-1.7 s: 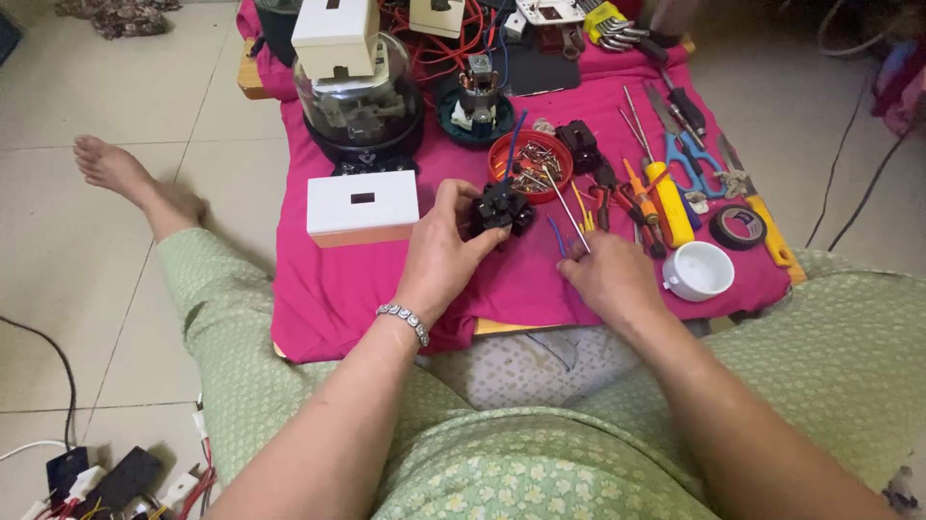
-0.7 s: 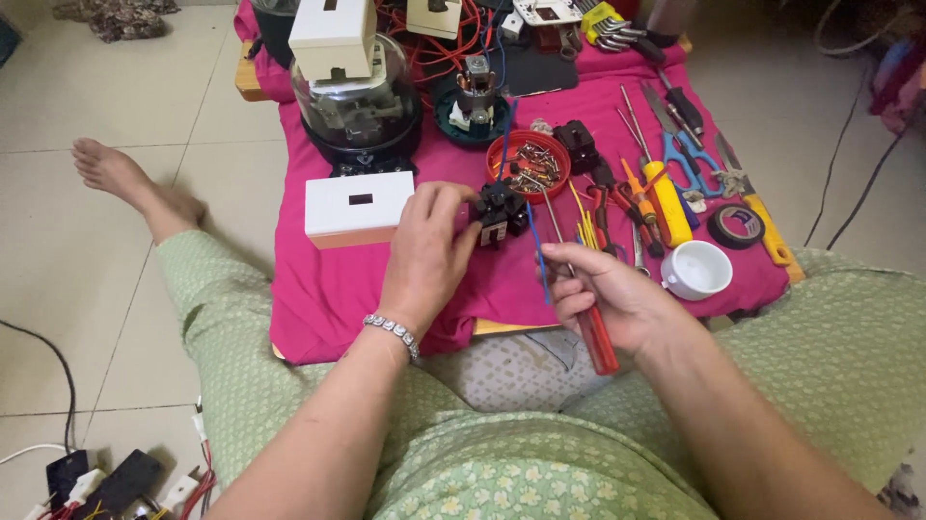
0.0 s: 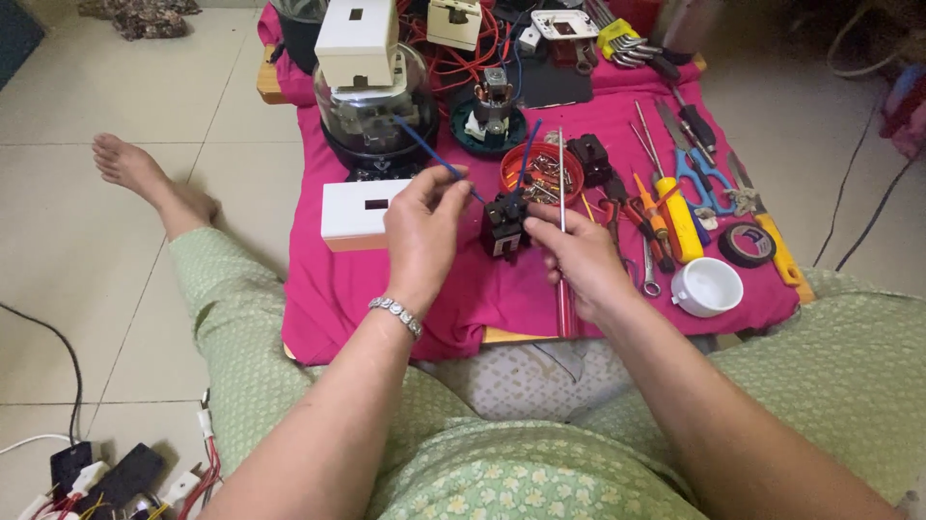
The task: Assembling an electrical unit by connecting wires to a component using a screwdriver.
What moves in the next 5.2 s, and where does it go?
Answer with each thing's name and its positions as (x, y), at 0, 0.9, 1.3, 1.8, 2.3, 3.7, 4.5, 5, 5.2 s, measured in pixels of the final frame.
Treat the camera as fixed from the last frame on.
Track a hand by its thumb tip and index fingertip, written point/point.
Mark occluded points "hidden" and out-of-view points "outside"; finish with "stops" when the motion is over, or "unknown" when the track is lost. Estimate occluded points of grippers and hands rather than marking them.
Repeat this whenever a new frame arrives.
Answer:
red-handled screwdriver: (563, 238) (539, 245) stops
short blue wire: (438, 159) (465, 158) (466, 160) (471, 161) (477, 162) (486, 165) (498, 174) (497, 177) (473, 161)
left hand: (460, 189)/(466, 174) (475, 192)/(483, 181) (473, 191)/(482, 181) (477, 191)/(488, 182) (481, 195)/(489, 185) (493, 215)/(480, 207) (482, 210)/(486, 196) (487, 205)/(492, 190) (471, 179)/(479, 166)
right hand: (529, 221)/(531, 211) (502, 233)/(516, 220) stops

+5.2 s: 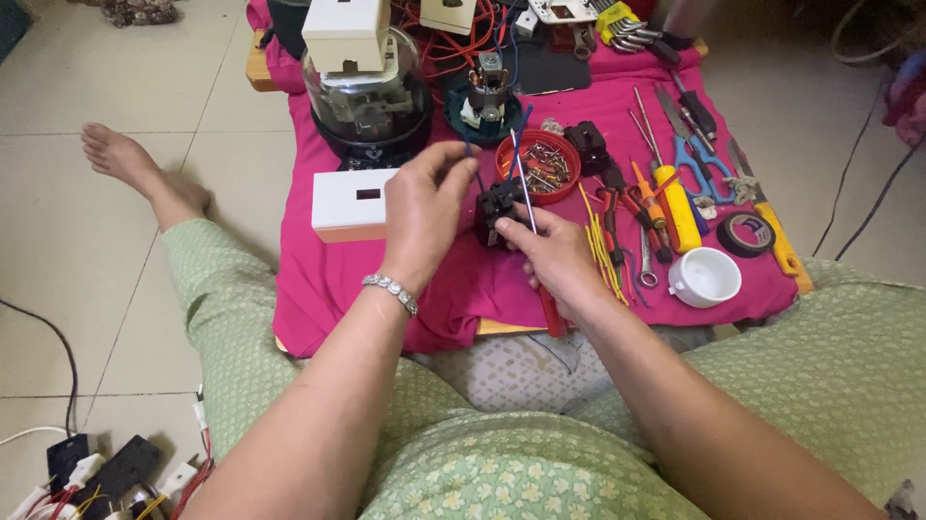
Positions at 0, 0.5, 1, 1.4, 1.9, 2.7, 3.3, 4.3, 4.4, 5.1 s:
red-handled screwdriver: (535, 235) (535, 236) (535, 237) (535, 235) (535, 236) (596, 300) (570, 313) (580, 308) stops
left hand: (467, 167)/(475, 154) (464, 166)/(470, 156) (474, 180)/(478, 166) (481, 191)/(483, 181) (478, 191)/(482, 180) (481, 195)/(479, 181) (481, 197)/(480, 181) (481, 203)/(482, 193) (481, 203)/(482, 195) (476, 198)/(476, 188)
right hand: (499, 224)/(513, 211) (499, 223)/(514, 211) (499, 222)/(515, 211) (499, 222)/(512, 210) (499, 222)/(511, 210) (597, 303)/(590, 274) (577, 328)/(568, 303) (594, 341)/(584, 301) stops

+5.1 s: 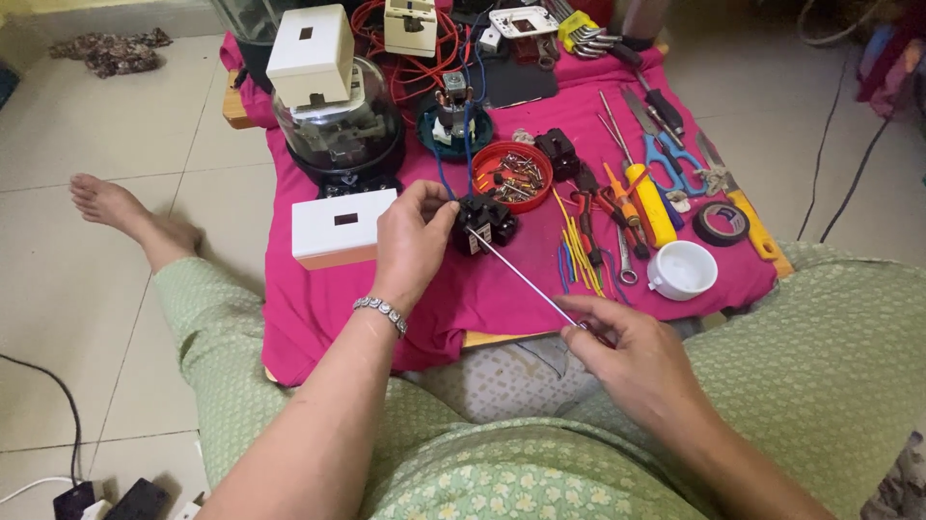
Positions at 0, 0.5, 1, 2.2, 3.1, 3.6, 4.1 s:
short blue wire: (440, 165) (441, 166) (446, 165) (450, 164) (456, 164) stops
right hand: (571, 338)/(559, 306) (568, 331)/(555, 298) (576, 310)/(558, 304) (563, 337)/(566, 328) (577, 318)/(563, 344) (578, 323)/(557, 331) (572, 332)/(562, 318)

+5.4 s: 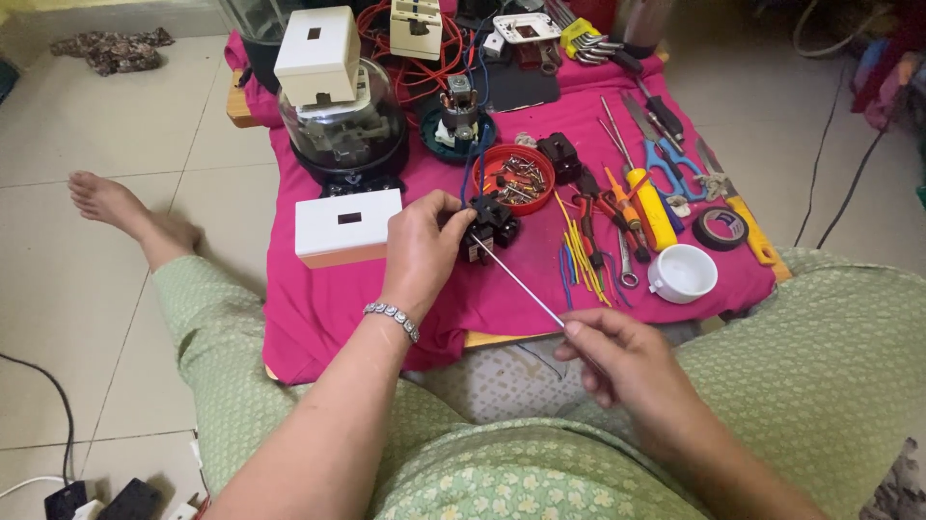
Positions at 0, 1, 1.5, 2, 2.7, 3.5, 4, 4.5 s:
right hand: (575, 330)/(560, 325) (566, 342)/(556, 322) (581, 327)/(565, 349) (571, 346)/(564, 324) (565, 350)/(556, 333) (564, 343)/(545, 327) (582, 329)/(569, 351) (568, 343)/(554, 316)

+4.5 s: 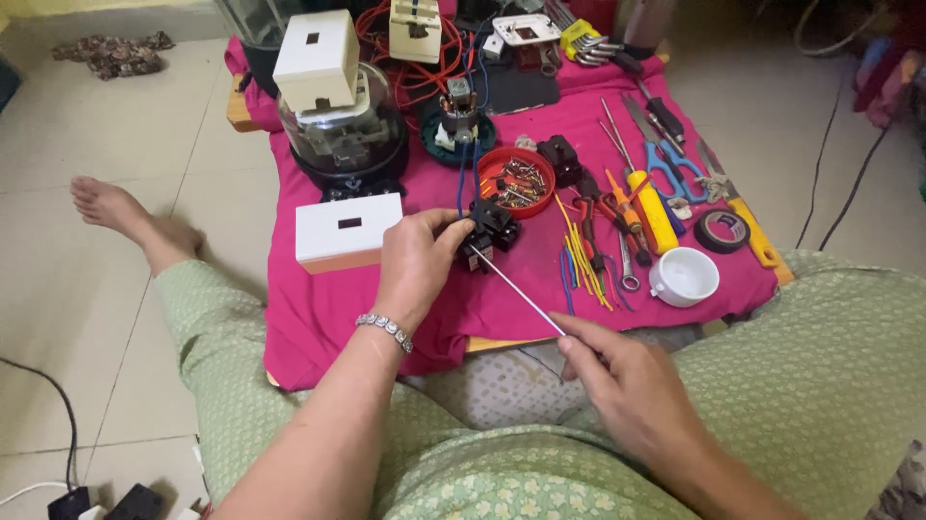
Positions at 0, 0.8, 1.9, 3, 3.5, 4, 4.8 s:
right hand: (566, 346)/(553, 318) (565, 349)/(547, 323) (554, 351)/(542, 319) (553, 352)/(541, 320) (554, 344)/(545, 308) (554, 344)/(536, 317) (553, 335)/(526, 316)

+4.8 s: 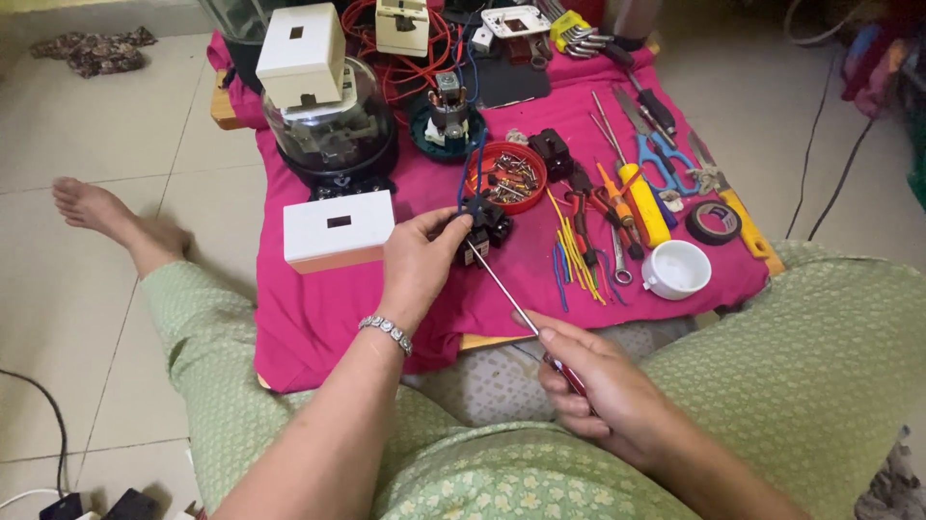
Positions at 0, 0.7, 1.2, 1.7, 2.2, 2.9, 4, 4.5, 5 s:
red-handled screwdriver: (535, 332) (532, 332) (522, 328) (524, 335) (566, 267) (533, 267) (546, 260) stops
black switch block with white label: (477, 231) (473, 229) (476, 230) (465, 233) (469, 227) (497, 263) (512, 255) stops
short blue wire: (464, 173) (455, 174) (462, 171) (432, 177) (385, 177) (439, 188) (456, 171) (433, 183) (452, 182)
left hand: (463, 225)/(456, 215) (457, 225)/(454, 216) (460, 227)/(453, 217) (444, 224)/(445, 218) (425, 198)/(437, 204) (480, 220)/(477, 218) (481, 213)/(479, 212) (470, 214)/(474, 216) (516, 235)/(493, 230)
right hand: (548, 333)/(520, 314) (548, 330)/(505, 313) (522, 327)/(491, 331) (517, 325)/(493, 347) (537, 284)/(541, 265) (498, 274)/(501, 257) (515, 265)/(516, 249) (523, 261)/(517, 252) (530, 251)/(520, 249)

